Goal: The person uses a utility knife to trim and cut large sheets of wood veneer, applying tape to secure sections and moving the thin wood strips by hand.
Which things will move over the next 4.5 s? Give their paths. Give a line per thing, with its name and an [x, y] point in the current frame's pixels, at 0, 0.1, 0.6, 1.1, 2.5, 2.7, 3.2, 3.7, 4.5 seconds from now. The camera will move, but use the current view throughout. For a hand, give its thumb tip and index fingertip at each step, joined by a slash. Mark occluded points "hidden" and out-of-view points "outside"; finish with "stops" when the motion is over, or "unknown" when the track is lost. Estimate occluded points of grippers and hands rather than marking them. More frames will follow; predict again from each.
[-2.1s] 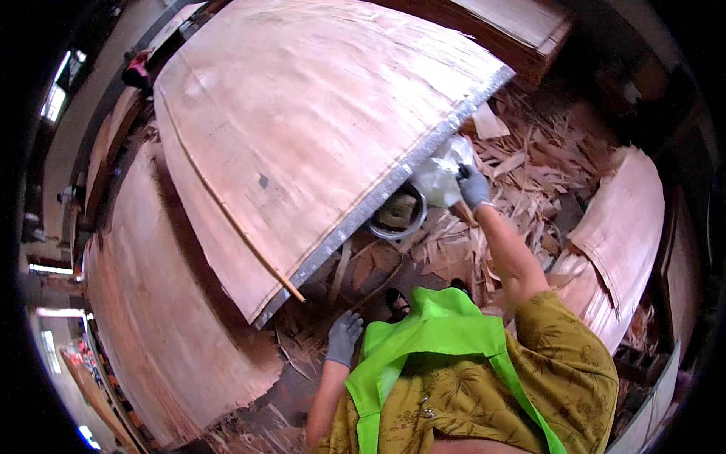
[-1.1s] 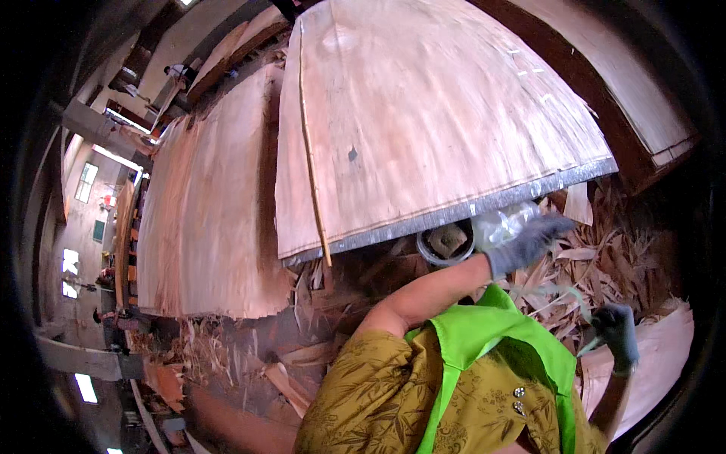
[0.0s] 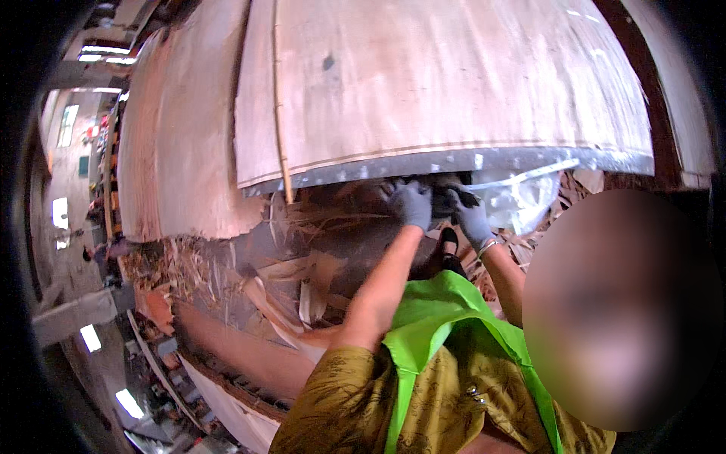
black utility knife: [466, 197] [460, 192] [411, 221] [352, 256] [336, 96] [335, 95] [318, 145] [221, 181] [304, 49]
white tape strip: [510, 179] [520, 176] [273, 292] [332, 234] [352, 146] [362, 152] [317, 165] [296, 118] [274, 68]
left hand: [430, 190]/[421, 189] [430, 190]/[423, 189] [269, 308]/[269, 310] [311, 269]/[306, 262] [313, 131]/[313, 117] [318, 123]/[319, 111] [296, 125]/[299, 106] [202, 175]/[210, 172] [282, 39]/[291, 36]
right hand: [454, 195]/[452, 187] [449, 193]/[449, 183] [457, 184]/[454, 177] [354, 269]/[347, 259] [333, 107]/[338, 111] [325, 105]/[337, 103] [311, 155]/[313, 156] [216, 190]/[220, 187] [297, 42]/[298, 47]

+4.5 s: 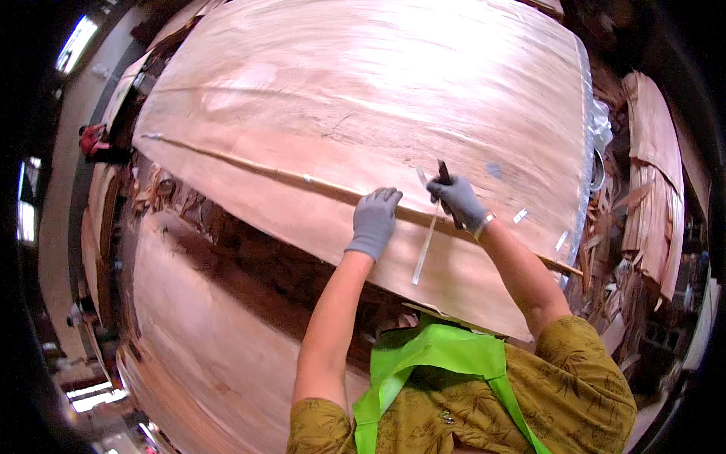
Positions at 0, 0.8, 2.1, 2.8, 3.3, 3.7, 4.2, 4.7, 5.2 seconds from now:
black utility knife: [447, 185] [428, 206] [371, 148] [269, 128] [238, 146] [198, 120] [200, 131] [178, 121] [147, 122]
white tape strip: [428, 236] [420, 226] [356, 141] [258, 134] [234, 145] [193, 120] [197, 133] hidden hidden
left hand: [390, 205]/[396, 194] [409, 181]/[424, 170] [347, 137]/[360, 124] [245, 139]/[251, 130] [234, 134]/[241, 126] [188, 128]/[191, 123] [197, 130]/[204, 119] [151, 139]/[153, 131] [143, 132]/[145, 127]
right hand: [427, 186]/[429, 193] [415, 210]/[416, 216] [356, 144]/[357, 152] [259, 135]/[263, 140] [233, 147]/[235, 151] [194, 123]/[196, 126] [198, 131]/[197, 135] [176, 124]/[177, 125] [145, 124]/[146, 126]

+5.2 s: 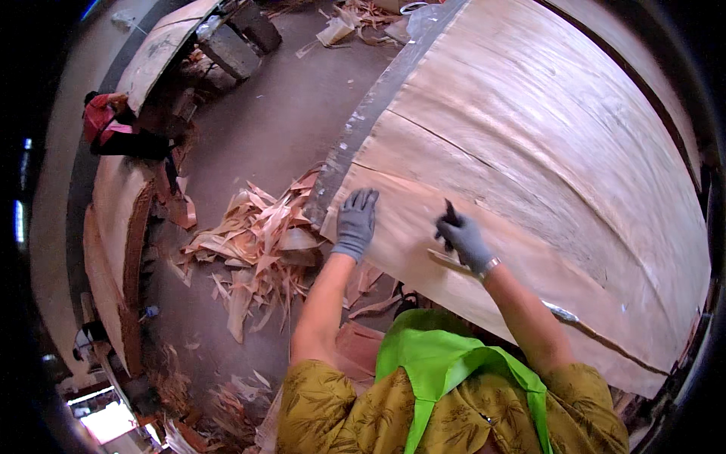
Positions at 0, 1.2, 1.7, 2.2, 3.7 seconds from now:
black utility knife: [450, 219] [440, 232] [493, 203] [478, 203] [477, 446]
left hand: [374, 211]/[377, 195] [365, 191]/[381, 171] [458, 206]/[467, 188] [454, 209]/[468, 199] [598, 375]/[605, 378]
right hand: [442, 221]/[440, 226] [427, 231]/[433, 212] [475, 200]/[483, 210] [474, 209]/[483, 206] [480, 444]/[474, 443]

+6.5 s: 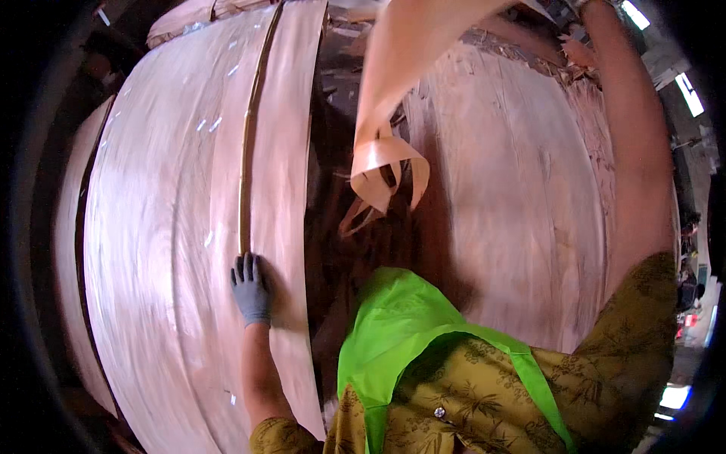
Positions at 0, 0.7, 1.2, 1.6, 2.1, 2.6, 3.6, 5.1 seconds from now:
black utility knife: hidden outside outside [482, 57] [418, 49] outside [270, 22] [234, 54]
long wood veneer strip: hidden outside outside outside outside outside [221, 99] [215, 91]
left hand: [262, 276]/[254, 256] [276, 272]/[262, 251] outside outside outside [121, 78]/[120, 79] [186, 113]/[170, 126] [230, 70]/[222, 69]

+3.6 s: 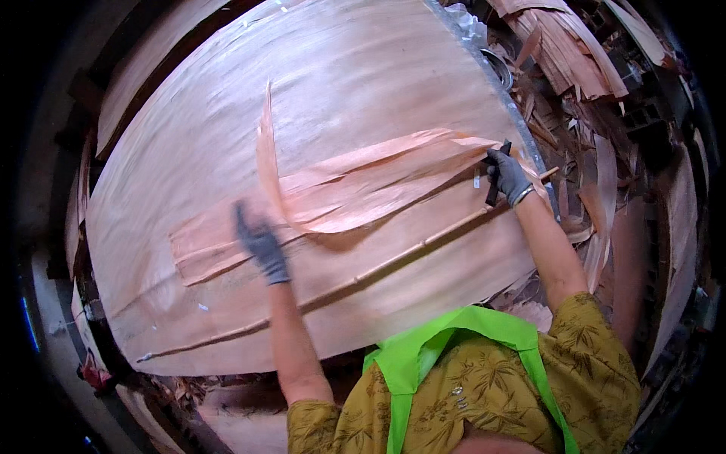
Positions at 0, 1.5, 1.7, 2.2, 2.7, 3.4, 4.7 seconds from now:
black utility knife: [497, 174] [416, 156] [462, 163] [385, 175] [388, 187] [465, 154] [414, 153]
long wood veneer strip: [340, 191] [329, 198] [333, 198] [324, 200] [335, 198] [342, 199] [307, 208]
left hand: [263, 216]/[238, 209] [375, 188]/[370, 174] [374, 187]/[369, 173] [374, 184]/[353, 169] [379, 182]/[360, 165] [390, 191]/[389, 174] [391, 176]/[375, 177]
right hand: [488, 149]/[487, 155] [429, 152]/[428, 150] [473, 164]/[474, 163] [400, 186]/[401, 181] [399, 189]/[401, 184] [471, 139]/[473, 138] [424, 169]/[428, 165]

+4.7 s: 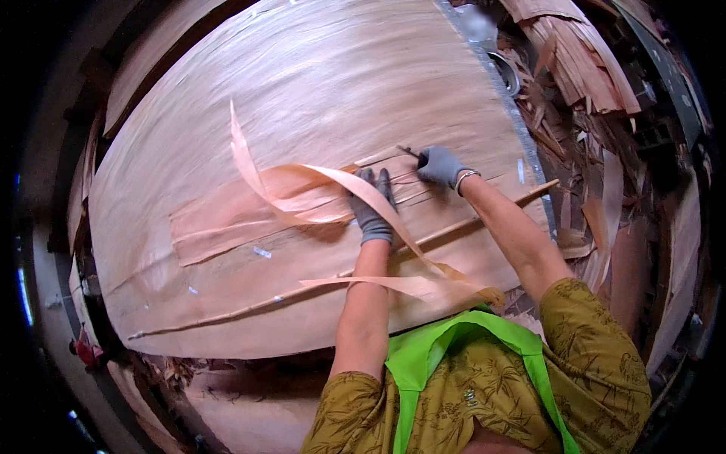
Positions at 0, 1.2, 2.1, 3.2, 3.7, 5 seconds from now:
black utility knife: [413, 154] [418, 152] hidden [677, 323] [675, 258] [522, 48]
long wood veneer strip: [301, 201] [252, 216] [496, 326] [669, 298] [654, 262] hidden
left hand: [387, 176]/[371, 175] [294, 205]/[298, 205] [513, 451]/[510, 419] [684, 214]/[694, 212] [626, 120]/[623, 109] [565, 160]/[552, 159]
right hand: [422, 171]/[426, 167] [424, 169]/[428, 167] [460, 310]/[437, 306] [680, 316]/[681, 315] [673, 263]/[673, 266] [527, 53]/[519, 47]

